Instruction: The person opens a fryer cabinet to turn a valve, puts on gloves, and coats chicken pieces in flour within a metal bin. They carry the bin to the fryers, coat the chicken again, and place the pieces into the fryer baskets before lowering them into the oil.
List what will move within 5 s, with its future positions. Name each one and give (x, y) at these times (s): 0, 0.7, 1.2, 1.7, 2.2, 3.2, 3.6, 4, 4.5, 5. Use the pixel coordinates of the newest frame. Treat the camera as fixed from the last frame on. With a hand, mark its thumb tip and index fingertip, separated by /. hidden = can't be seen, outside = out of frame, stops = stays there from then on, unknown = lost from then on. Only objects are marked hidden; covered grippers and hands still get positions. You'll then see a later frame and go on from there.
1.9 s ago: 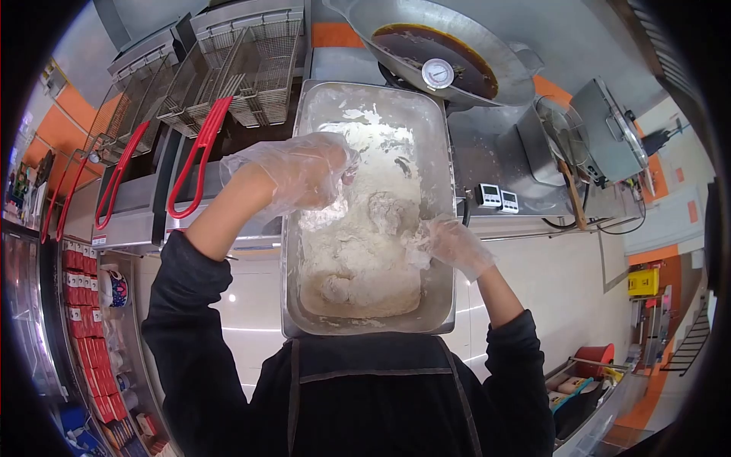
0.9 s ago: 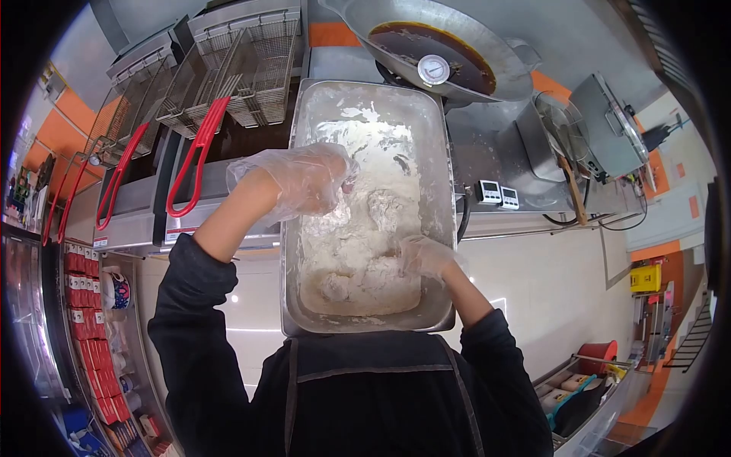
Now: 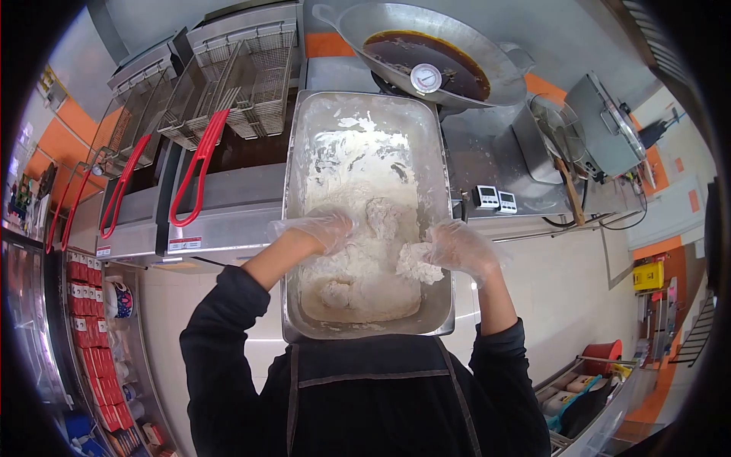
floured chicken piece: (418, 263) (432, 222) (422, 203) (407, 175) (299, 21) (270, 103) (270, 111) stops
floured chicken piece: (384, 217) (388, 215) (357, 198) (282, 159) (168, 33) (213, 64) (247, 74) (264, 86) (265, 95) (265, 95)
left hand: (333, 243)/(340, 233) (385, 207)/(369, 200) (384, 184)/(377, 176) (301, 140)/(275, 126) (179, 9)/(178, 13) (208, 56)/(201, 58) (244, 63)/(237, 64) (261, 73)/(258, 70) (220, 32)/(220, 16) (336, 216)/(331, 217)
right hand: (429, 255)/(444, 247) (437, 217)/(453, 214) (416, 175)/(418, 173) (433, 153)/(444, 147) outside (268, 94)/(272, 93) (304, 74)/(314, 71) (399, 122)/(410, 124) (388, 231)/(392, 228) (363, 262)/(344, 244)

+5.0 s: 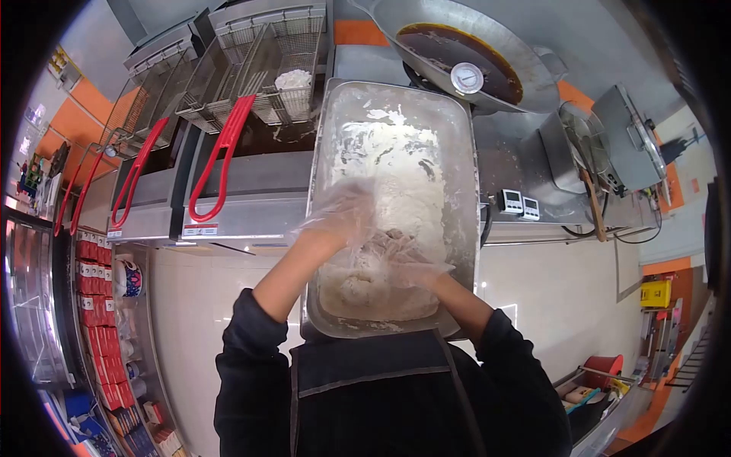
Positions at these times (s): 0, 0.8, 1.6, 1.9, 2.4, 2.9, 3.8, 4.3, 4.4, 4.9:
floured chicken piece: hidden hidden hidden hidden hidden hidden (351, 229) (207, 131) (177, 84) (156, 42)
floured chicken piece: (388, 246) (387, 258) (391, 246) (388, 248) (390, 250) (397, 234) (415, 190) (395, 76) (373, 36) (283, 45)
left hand: (365, 214)/(360, 214) (338, 249)/(341, 240) (345, 259)/(341, 254) (344, 251)/(341, 246) (349, 267)/(343, 255) (356, 232)/(344, 227) (347, 225)/(328, 202) (210, 57)/(195, 47) (187, 13)/(182, 9) (163, 11)/(149, 17)
right hand: (386, 261)/(368, 240) (407, 269)/(400, 252) (395, 239)/(408, 240) (391, 249)/(406, 234) (389, 259)/(402, 241) (431, 222)/(434, 211) (434, 176)/(443, 161) (392, 38)/(407, 45) (360, 4)/(375, 9) (281, 23)/(287, 21)

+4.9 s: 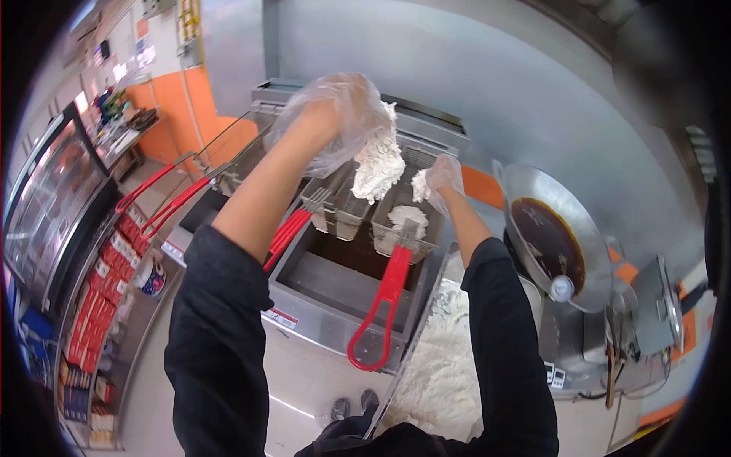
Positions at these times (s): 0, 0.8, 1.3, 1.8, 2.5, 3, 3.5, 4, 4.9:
floured chicken piece: (378, 162) (345, 186) (337, 213) (338, 204) stops
floured chicken drumstick: hidden hidden hidden (407, 423) (440, 400) (445, 395) (463, 389) (488, 381) (445, 171)
left hand: (390, 124)/(361, 108) (350, 150)/(346, 148) (357, 186)/(354, 177) (390, 156)/(369, 139) (281, 300)/(275, 262) (376, 383)/(390, 353) (482, 351)/(495, 326) (449, 341)/(450, 308) (312, 378)/(305, 366)
right hand: (434, 168)/(437, 167) (474, 248)/(478, 234) (522, 385)/(525, 383) (417, 436)/(420, 414) (440, 418)/(453, 418) (460, 407)/(468, 397) (496, 384)/(503, 376) (521, 366)/(525, 369) (458, 120)/(464, 131)

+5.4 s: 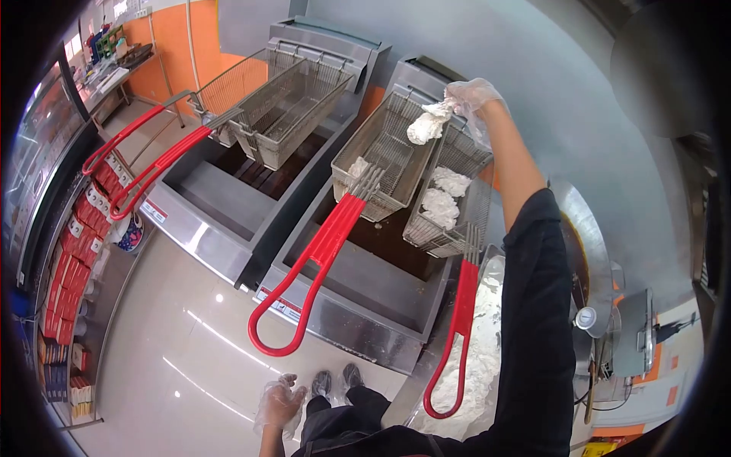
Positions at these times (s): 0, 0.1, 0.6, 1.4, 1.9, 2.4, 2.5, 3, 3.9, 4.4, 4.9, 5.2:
metal flour bin: (477, 360) (477, 360) (477, 360) (477, 360) (474, 378) outside outside hidden hidden hidden hidden hidden
floured chicken drumstick: (428, 123) (413, 132) (396, 159) (389, 160) stops
left hand: (303, 390)/(293, 380) (302, 391)/(290, 382) (294, 399)/(281, 392) (355, 396)/(353, 384) (413, 408)/(401, 398) outside outside unknown
right hand: (449, 91)/(450, 97) (434, 103)/(437, 109) (398, 137)/(401, 135) (541, 423)/(542, 424) (503, 431)/(505, 428) outside outside unknown

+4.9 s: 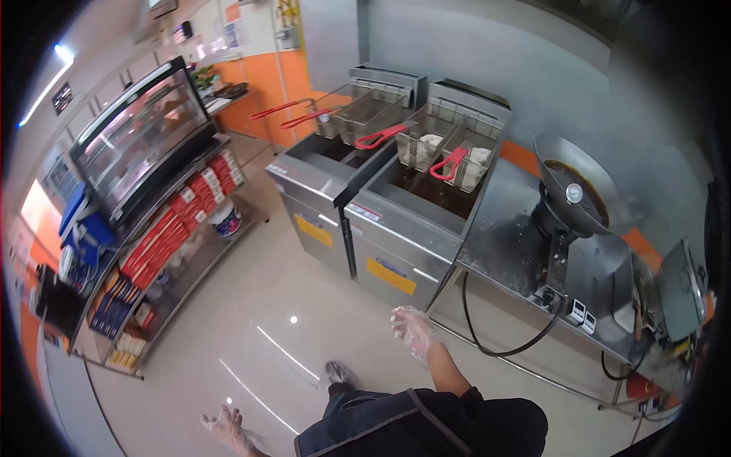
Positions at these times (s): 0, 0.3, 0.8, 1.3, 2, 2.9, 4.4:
wire fryer basket with red handle: (471, 162) (471, 162) (466, 151) (469, 148) (472, 135) (458, 143) (461, 157)
left hand: (220, 408)/(205, 414) (210, 314)/(202, 317) (385, 177)/(392, 189) (428, 152)/(433, 164) (452, 152)/(447, 161) (441, 168)/(438, 173) (422, 202)/(426, 199)
right hand: (400, 309)/(400, 311) (429, 234)/(426, 238) (468, 147)/(455, 153) (457, 148)/(456, 149) (457, 145)/(455, 148) (451, 138)/(450, 139) (441, 171)/(441, 174)

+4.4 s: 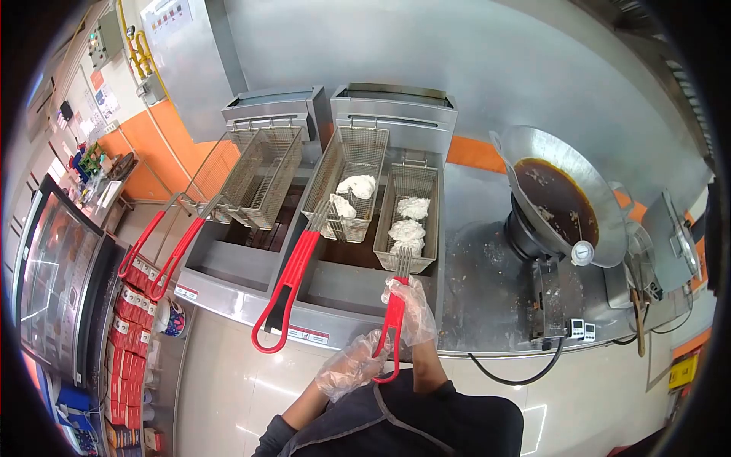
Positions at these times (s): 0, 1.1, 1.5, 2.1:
wire fryer basket with red handle: (348, 183) (348, 183) (350, 181) (352, 199)
left hand: (384, 357)/(388, 346) (275, 313)/(294, 317) (274, 336)/(275, 322) (264, 360)/(267, 360)
right hand: (394, 283)/(393, 282) (341, 237)/(326, 262) (296, 247)/(301, 238) (293, 281)/(301, 265)

